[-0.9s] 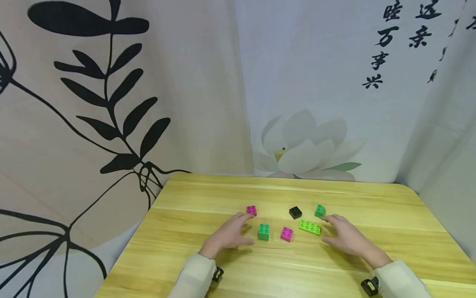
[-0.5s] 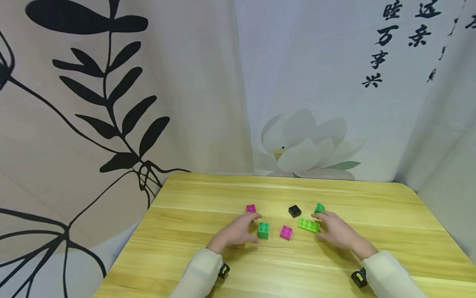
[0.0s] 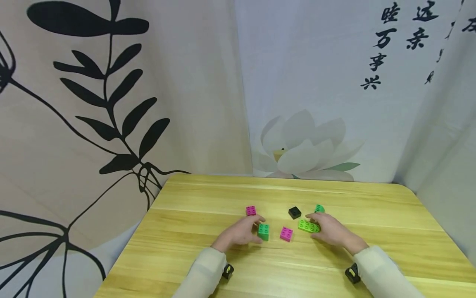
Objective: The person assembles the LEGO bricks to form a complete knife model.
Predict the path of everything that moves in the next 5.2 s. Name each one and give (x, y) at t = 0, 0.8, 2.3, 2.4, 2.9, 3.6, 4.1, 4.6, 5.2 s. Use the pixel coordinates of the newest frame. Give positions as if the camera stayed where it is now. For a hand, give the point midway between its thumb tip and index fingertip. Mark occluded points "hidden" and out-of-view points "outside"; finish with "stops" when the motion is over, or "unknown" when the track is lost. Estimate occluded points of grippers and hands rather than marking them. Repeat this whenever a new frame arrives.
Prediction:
green square LEGO brick: (263, 232) (265, 234) (281, 249) (281, 250) (284, 255) stops
long lime LEGO brick: (309, 226) (310, 226) (303, 240) (302, 241) (295, 247) (288, 247) stops
left hand: (260, 232) (260, 235) (275, 252) (276, 253) (280, 253) stops
right hand: (303, 225) (304, 225) (298, 241) (297, 243) (291, 249) (284, 249) stops

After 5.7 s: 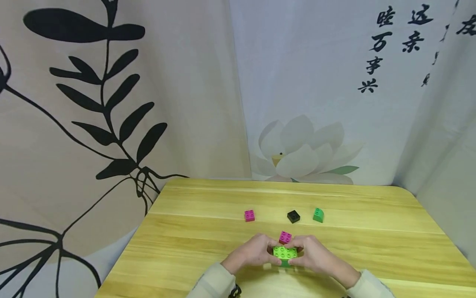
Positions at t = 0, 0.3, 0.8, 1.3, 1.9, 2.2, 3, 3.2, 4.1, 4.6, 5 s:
left hand: (279, 257) (279, 257) (279, 256) (275, 256) (275, 256) (275, 257) (276, 256) (275, 254) (275, 248) stops
right hand: (280, 255) (280, 255) (282, 255) (286, 241) (282, 236) (281, 236) (280, 235) (282, 233) (282, 235) (280, 241) (279, 241)

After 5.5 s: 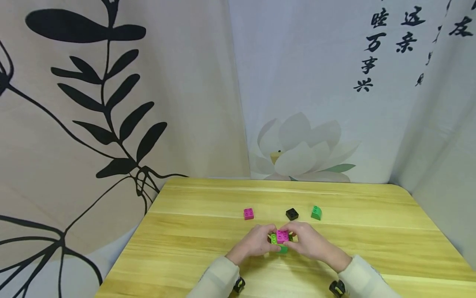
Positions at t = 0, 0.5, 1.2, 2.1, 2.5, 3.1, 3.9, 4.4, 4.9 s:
left hand: (275, 245) (275, 245) (275, 245) (276, 245) (274, 245) (257, 221) (245, 212) (246, 216) (250, 218)

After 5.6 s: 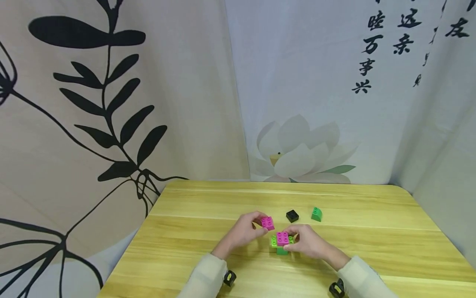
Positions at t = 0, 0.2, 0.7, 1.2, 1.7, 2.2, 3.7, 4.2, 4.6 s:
pink square LEGO brick: (268, 223) (271, 226) (278, 232) (281, 233) stops
left hand: (264, 224) (268, 228) (275, 232) (278, 235) stops

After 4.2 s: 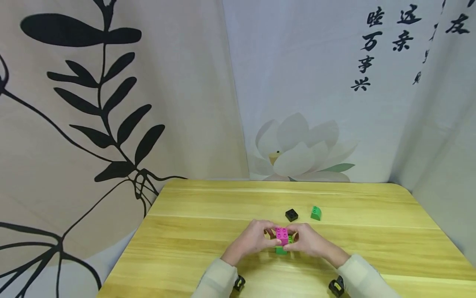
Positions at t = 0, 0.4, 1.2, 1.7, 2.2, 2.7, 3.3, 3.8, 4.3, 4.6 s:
black square LEGO brick: (292, 214) (292, 214) (292, 214) (292, 216) (292, 216) (292, 218) (293, 221) (291, 223) (293, 224) (290, 226)
right hand: (277, 243) (280, 241) (291, 219) (287, 214) (284, 216) (284, 219) (285, 221) (284, 224) (286, 222) (282, 225)

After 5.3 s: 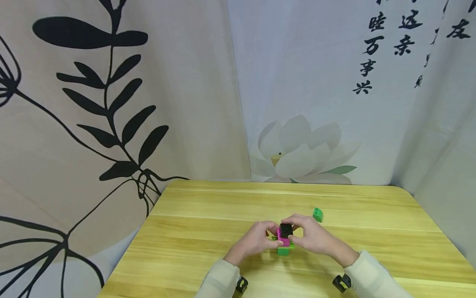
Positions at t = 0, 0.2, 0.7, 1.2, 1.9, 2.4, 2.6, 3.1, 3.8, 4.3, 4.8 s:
right hand: (279, 230) (277, 230) (277, 232) (277, 232) (278, 232) (277, 233) (277, 233) (278, 234) (277, 234) (287, 230) (305, 217)

